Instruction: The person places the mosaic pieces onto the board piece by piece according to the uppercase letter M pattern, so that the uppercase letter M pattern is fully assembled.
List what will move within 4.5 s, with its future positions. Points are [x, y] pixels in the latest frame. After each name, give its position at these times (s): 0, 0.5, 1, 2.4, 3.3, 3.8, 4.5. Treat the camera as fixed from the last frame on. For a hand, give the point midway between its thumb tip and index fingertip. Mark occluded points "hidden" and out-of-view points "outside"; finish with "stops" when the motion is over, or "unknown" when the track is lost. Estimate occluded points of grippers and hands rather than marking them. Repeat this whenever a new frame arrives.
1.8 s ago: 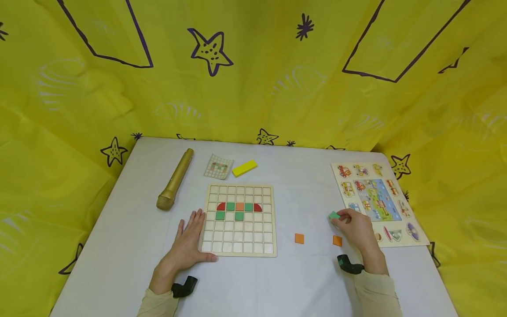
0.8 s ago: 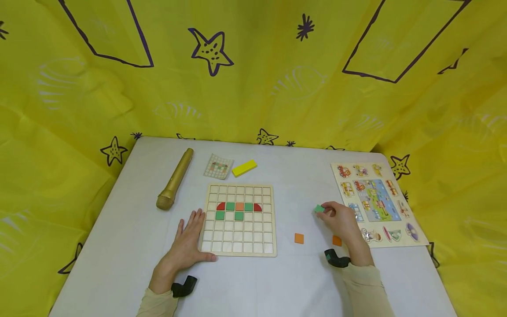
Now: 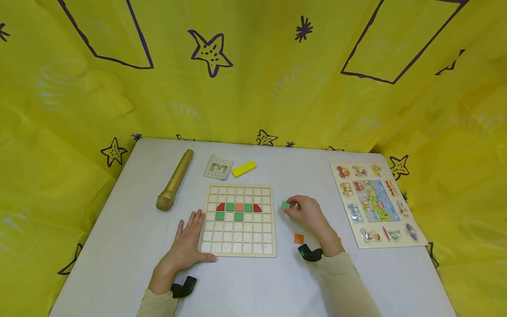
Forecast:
green square mosaic tile: [285, 205] [268, 209] [260, 214] stops
right hand: [289, 208] [272, 212] [263, 217] [261, 219] [275, 216] [294, 216] [304, 231]

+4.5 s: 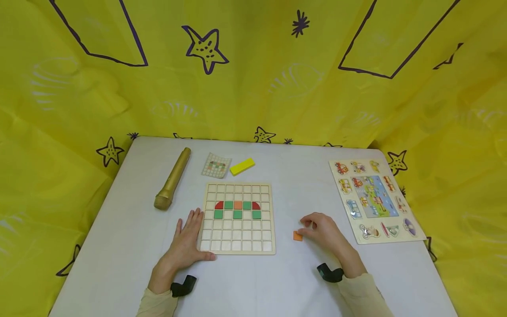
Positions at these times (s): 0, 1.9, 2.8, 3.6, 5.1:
orange square mosaic tile: [298, 236] [290, 214] [247, 215] [219, 224] [217, 224]
right hand: [303, 229] [293, 216] [250, 217] [222, 226] [220, 226]

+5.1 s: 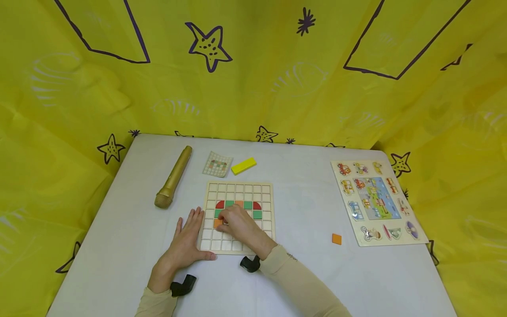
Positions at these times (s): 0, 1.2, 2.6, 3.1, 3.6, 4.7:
orange square mosaic tile: [337, 239] [337, 239] [337, 238] [335, 237] [326, 221] [270, 215]
right hand: [221, 226] [260, 220] [339, 241] [339, 240] [330, 223] [275, 217]

